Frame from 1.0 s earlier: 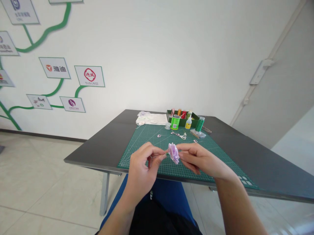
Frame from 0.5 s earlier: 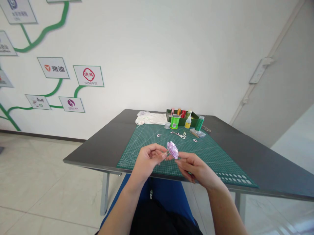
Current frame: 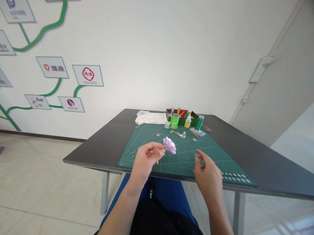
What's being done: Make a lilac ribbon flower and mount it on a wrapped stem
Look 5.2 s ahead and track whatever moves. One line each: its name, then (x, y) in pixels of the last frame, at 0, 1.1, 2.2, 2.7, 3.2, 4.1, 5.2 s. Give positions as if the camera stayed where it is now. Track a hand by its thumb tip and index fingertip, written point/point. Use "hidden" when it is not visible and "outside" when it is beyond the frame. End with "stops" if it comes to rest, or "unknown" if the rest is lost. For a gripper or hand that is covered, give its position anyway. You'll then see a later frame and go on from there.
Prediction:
lilac ribbon flower on stem: (170, 146) (176, 152) (178, 157) (174, 152) (176, 150) (175, 157) (159, 154)
left hand: (170, 153)/(165, 150) (166, 153)/(170, 157) (166, 155)/(170, 160) (161, 152)/(166, 157) (163, 152)/(169, 157) (166, 153)/(167, 159) (169, 155)/(158, 158)
right hand: (190, 156)/(191, 150) (176, 169)/(168, 163) (174, 140)/(166, 142) (173, 173)/(162, 172) (181, 167)/(167, 162) (177, 148)/(167, 153) (185, 156)/(179, 154)

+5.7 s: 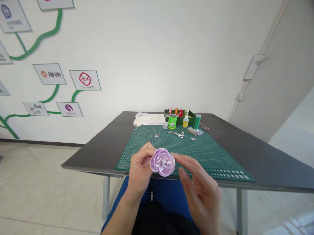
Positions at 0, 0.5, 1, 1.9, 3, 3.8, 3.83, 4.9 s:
lilac ribbon flower on stem: (163, 162) (169, 154) (172, 151) (177, 156) (176, 155) (167, 151) (166, 151) (170, 152)
left hand: (165, 159)/(161, 164) (162, 154)/(165, 156) (162, 152)/(165, 157) (164, 156)/(169, 160) (160, 156)/(169, 160) (155, 150)/(159, 156) (155, 150)/(159, 156) (161, 155)/(163, 161)
right hand: (178, 168)/(171, 158) (167, 164)/(161, 175) (170, 162)/(163, 168) (166, 132)/(156, 132) (179, 148)/(165, 150) (168, 168)/(161, 171) (169, 169)/(161, 171) (172, 174)/(169, 178)

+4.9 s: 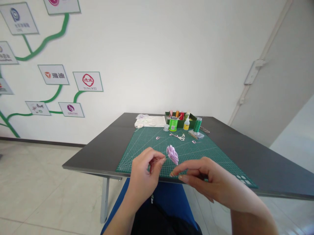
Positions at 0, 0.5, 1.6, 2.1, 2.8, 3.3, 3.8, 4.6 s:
lilac ribbon flower on stem: (172, 155) (165, 147) (172, 153) (174, 155) (180, 161) (171, 152) (179, 158) (169, 150)
thin green wrapping thread: hidden hidden hidden hidden hidden (169, 184) (169, 178) (168, 171)
left hand: (163, 158)/(165, 163) (165, 156)/(162, 156) (171, 157)/(164, 160) (167, 159)/(167, 163) (168, 161)/(171, 169) (159, 155)/(165, 161) (166, 159)/(171, 165) (156, 152)/(161, 157)
right hand: (175, 177)/(171, 181) (183, 167)/(170, 164) (176, 165)/(167, 169) (176, 175)/(164, 179) (171, 141)/(163, 146) (179, 197)/(168, 202) unknown

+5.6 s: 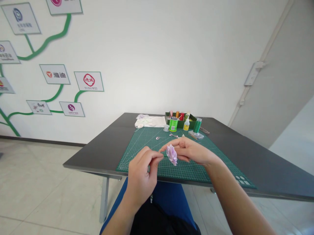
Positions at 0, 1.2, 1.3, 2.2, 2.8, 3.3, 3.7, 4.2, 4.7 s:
lilac ribbon flower on stem: (172, 155) (160, 145) (161, 145) (166, 148) (177, 157) (170, 153) (174, 154) (176, 156) (174, 153)
left hand: (157, 155)/(162, 161) (161, 151)/(156, 152) (160, 150)/(156, 150) (156, 152)/(158, 158) (164, 159)/(168, 164) (157, 156)/(162, 159) (158, 157)/(165, 159) (159, 159)/(167, 160) (157, 156)/(166, 158)
right hand: (166, 152)/(159, 156) (184, 154)/(185, 152) (177, 155)/(175, 150) (165, 162)/(157, 160) (170, 141)/(162, 148) (165, 162)/(161, 168) (187, 194)/(170, 194) (168, 140)/(159, 143) (182, 192)/(165, 186)

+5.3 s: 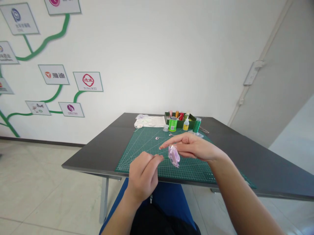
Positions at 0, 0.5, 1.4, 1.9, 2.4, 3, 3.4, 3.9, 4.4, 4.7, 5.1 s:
lilac ribbon flower on stem: (174, 156) (170, 150) (167, 149) (172, 154) (171, 153) (173, 153) (167, 148) (175, 156) (167, 150) (168, 151) (172, 155)
thin green wrapping thread: hidden hidden hidden hidden hidden hidden hidden hidden hidden (185, 177) (180, 170)
left hand: (157, 159)/(165, 159) (161, 152)/(164, 155) (161, 154)/(162, 155) (161, 155)/(164, 161) (158, 155)/(163, 162) (159, 156)/(163, 164) (156, 152)/(159, 160) (161, 157)/(166, 165) (154, 154)/(158, 162) (156, 154)/(161, 161) (160, 157)/(165, 163)
right hand: (168, 148)/(159, 151) (175, 165)/(164, 168) (164, 168)/(159, 156) (174, 164)/(164, 164) (185, 174)/(171, 180) (167, 145)/(159, 147) (176, 177)/(171, 188) (169, 146)/(159, 149) (168, 166)/(162, 171) (180, 179)/(177, 189) (176, 147)/(165, 150)

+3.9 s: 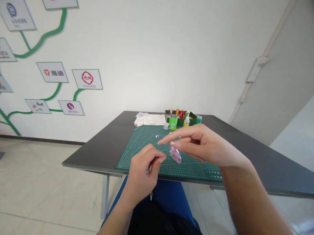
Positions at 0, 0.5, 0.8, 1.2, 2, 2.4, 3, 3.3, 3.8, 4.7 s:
lilac ribbon flower on stem: (175, 154) (167, 149) (168, 149) (172, 153) (164, 145) (163, 144) (165, 147) (168, 148) (178, 157) (178, 160)
thin green wrapping thread: hidden hidden (186, 175) (181, 168) (173, 157) hidden hidden hidden hidden hidden
left hand: (161, 155)/(166, 164) (154, 152)/(158, 160) (156, 152)/(161, 160) (160, 156)/(165, 161) (162, 152)/(159, 154) (161, 150)/(158, 153) (158, 153)/(160, 157) (157, 153)/(162, 158) (163, 158)/(168, 164) (164, 159)/(169, 165)
right hand: (169, 144)/(159, 148) (168, 165)/(162, 169) (181, 177)/(178, 188) (176, 145)/(166, 148) (169, 159)/(162, 161) (179, 153)/(178, 152) (169, 163)/(160, 165) (175, 171)/(167, 180) (165, 134)/(158, 140) (177, 158)/(165, 165)

